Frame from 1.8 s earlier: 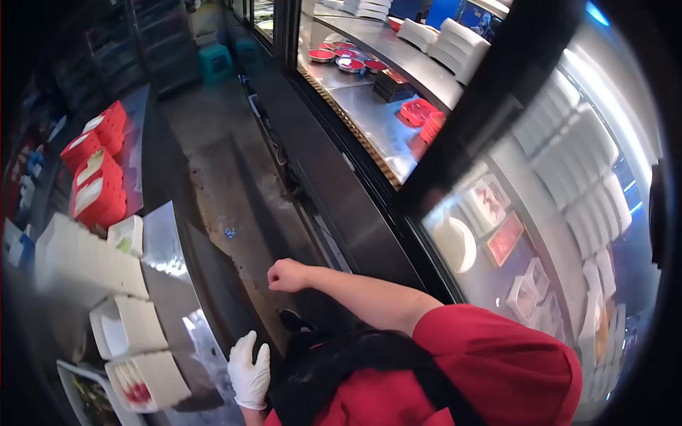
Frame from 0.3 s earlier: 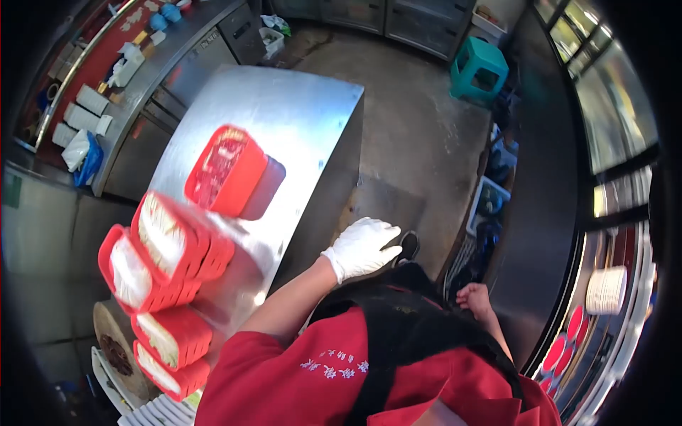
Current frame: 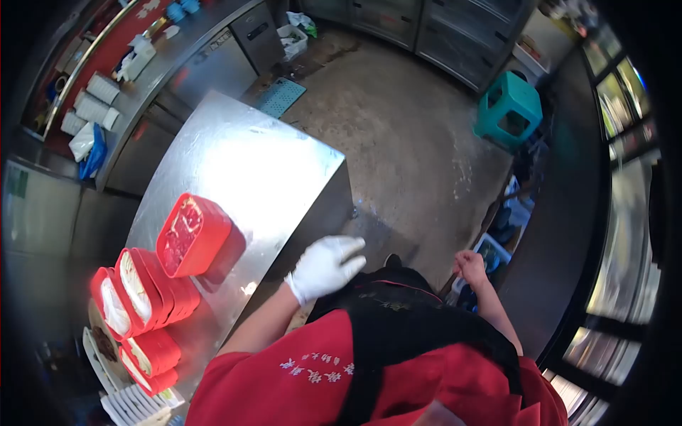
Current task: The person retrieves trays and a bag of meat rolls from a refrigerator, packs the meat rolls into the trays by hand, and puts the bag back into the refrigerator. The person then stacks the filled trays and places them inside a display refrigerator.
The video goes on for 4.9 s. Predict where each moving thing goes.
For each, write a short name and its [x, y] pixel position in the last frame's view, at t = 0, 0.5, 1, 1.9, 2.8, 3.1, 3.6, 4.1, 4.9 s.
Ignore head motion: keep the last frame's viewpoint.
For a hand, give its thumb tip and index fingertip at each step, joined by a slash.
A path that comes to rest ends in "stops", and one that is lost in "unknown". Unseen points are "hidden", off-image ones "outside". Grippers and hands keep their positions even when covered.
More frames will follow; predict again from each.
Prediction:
stack of beige trays: hidden hidden [294, 167] hidden hidden hidden hidden hidden [296, 99]
left hand: [361, 261]/[362, 243] [384, 130]/[375, 118] [304, 154]/[311, 158] [328, 176]/[331, 186] [322, 162]/[316, 172] [318, 166]/[309, 171] [313, 173]/[309, 180] [302, 159]/[300, 173] [278, 83]/[287, 92]
right hand: [457, 254]/[454, 259] [397, 101]/[399, 107] [361, 75]/[365, 77] [308, 179]/[292, 183] [301, 175]/[296, 190] [290, 183]/[289, 196] [279, 166]/[269, 176] [284, 164]/[283, 177] [300, 88]/[306, 97]

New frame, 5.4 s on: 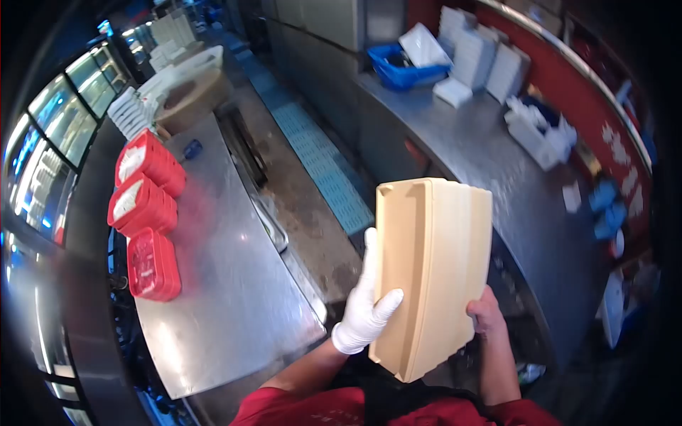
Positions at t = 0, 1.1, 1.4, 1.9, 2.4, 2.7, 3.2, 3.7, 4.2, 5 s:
stack of beige trays: [432, 275] [258, 86] [266, 57] [255, 39] [217, 35] [205, 46] [193, 57] stops
beige rectangular tray: [403, 277] [258, 70] [264, 44] [253, 31] [215, 31] [203, 41] [187, 50] stops
steel refrigerator door: hidden hidden hidden hidden hidden hidden [227, 104] [227, 104] [224, 108] [256, 78]
left hand: [403, 292]/[370, 239] [241, 87]/[251, 86] [241, 59]/[256, 58] [242, 38]/[248, 39] [209, 38]/[213, 36] [199, 46]/[199, 47] [206, 51]/[204, 54] [214, 60]/[211, 58] [213, 62]/[210, 63] [227, 104]/[229, 107]
right hand: [468, 308]/[451, 284] [278, 33]/[270, 39] [280, 38]/[269, 51] [261, 27]/[256, 36] [218, 25]/[217, 33] [203, 36]/[201, 41] [217, 51]/[218, 54] [233, 73]/[234, 77] [228, 82]/[222, 86] [258, 40]/[261, 40]

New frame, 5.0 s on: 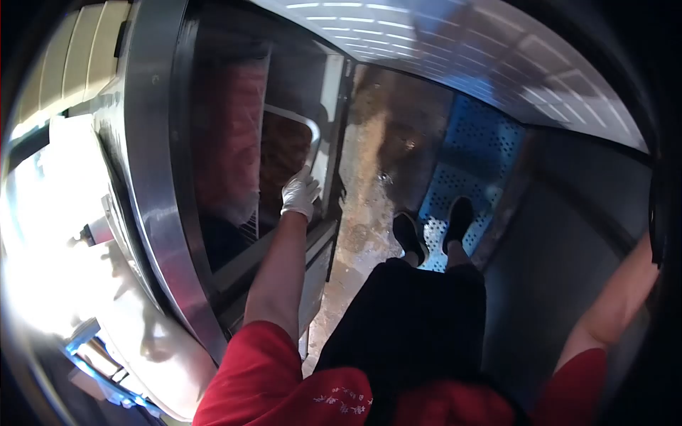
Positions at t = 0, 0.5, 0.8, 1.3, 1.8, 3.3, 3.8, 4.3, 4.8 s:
steel refrigerator door: [480, 59] [479, 48] [471, 52] [454, 50] hidden hidden hidden hidden hidden
clear plastic bag of meat rolls: [229, 138] [231, 130] [248, 123] [378, 249] [360, 67] hidden hidden hidden hidden
left hand: [303, 165]/[308, 170] [206, 186]/[216, 187] [260, 203]/[246, 202] [152, 274]/[167, 222] unknown

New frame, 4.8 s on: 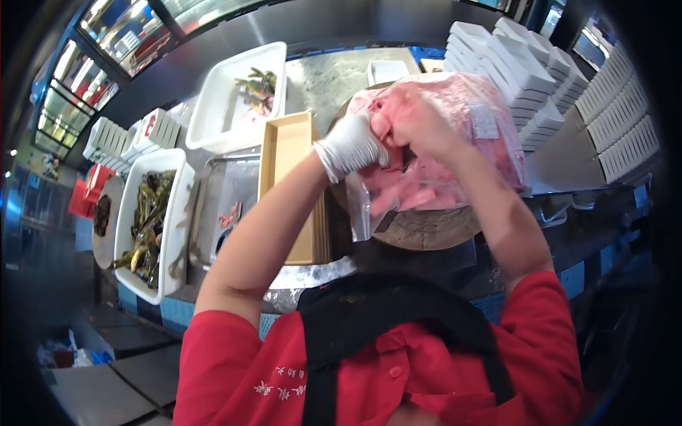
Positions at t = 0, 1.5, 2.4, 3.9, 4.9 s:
beige rectangular tray: [289, 181] [289, 181] [284, 185] [256, 185] [264, 191]
left hand: [388, 166]/[381, 141] [305, 182]/[307, 161] [321, 220]/[260, 169] [271, 195]/[253, 168] [285, 209]/[246, 182]
right hand: [390, 128]/[390, 114] [368, 155]/[363, 139] [292, 135]/[292, 131] [348, 148]/[354, 146] [370, 174]/[358, 154]

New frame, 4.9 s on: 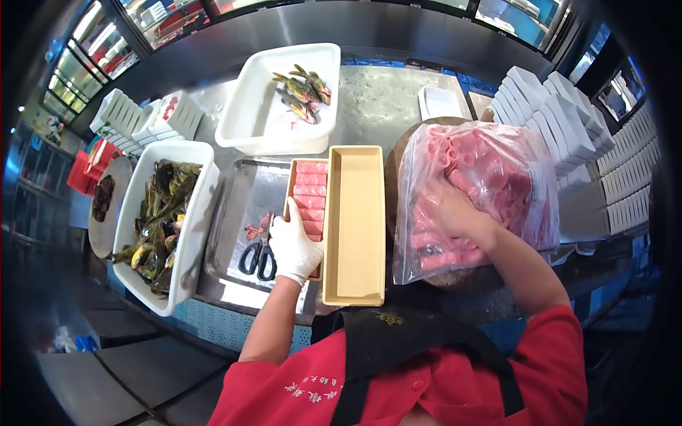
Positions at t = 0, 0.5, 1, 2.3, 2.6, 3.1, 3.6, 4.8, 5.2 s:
left hand: [329, 235]/[288, 199] [328, 227]/[286, 192] [298, 212]/[278, 187] [479, 222]/[488, 197] [383, 247]/[382, 216] [371, 224]/[365, 180] [362, 218]/[361, 194] [339, 185]/[321, 151] [394, 203]/[350, 149]
right hand: [427, 214]/[418, 192] [448, 185]/[448, 151] [403, 229]/[408, 233] [431, 183]/[435, 167] [458, 180]/[459, 182] [424, 193]/[428, 191] [433, 209]/[428, 181] [349, 151]/[353, 138] [466, 188]/[464, 173]

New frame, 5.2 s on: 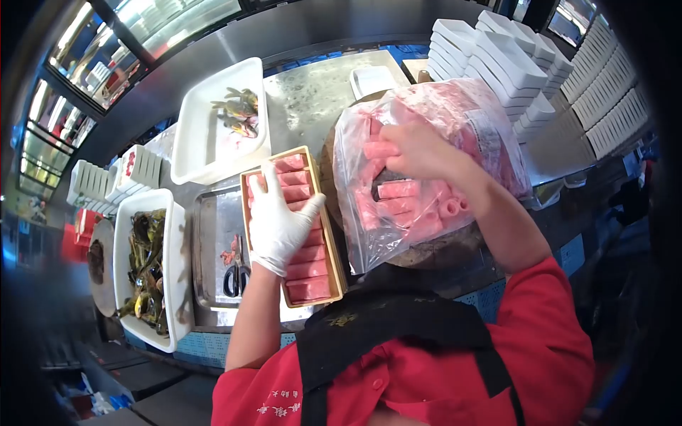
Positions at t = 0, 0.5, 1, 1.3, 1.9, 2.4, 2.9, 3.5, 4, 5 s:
beige rectangular tray: [298, 227] [257, 233] [260, 230] stops
left hand: [324, 197]/[270, 160] [272, 221]/[242, 177] [275, 214]/[236, 189] [272, 212]/[243, 195] [361, 201]/[375, 188] [364, 203]/[371, 202] [407, 224]/[390, 210] [322, 235]/[314, 210] [294, 232]/[268, 203] [334, 245]/[274, 208]
right hand: [395, 160]/[389, 146] [374, 176]/[370, 156] [308, 271]/[300, 250] [303, 296]/[305, 273] [399, 224]/[388, 198] [387, 176]/[387, 151] [385, 188]/[389, 155] [377, 177]/[365, 145] [295, 224]/[288, 187] [289, 188]/[272, 168]

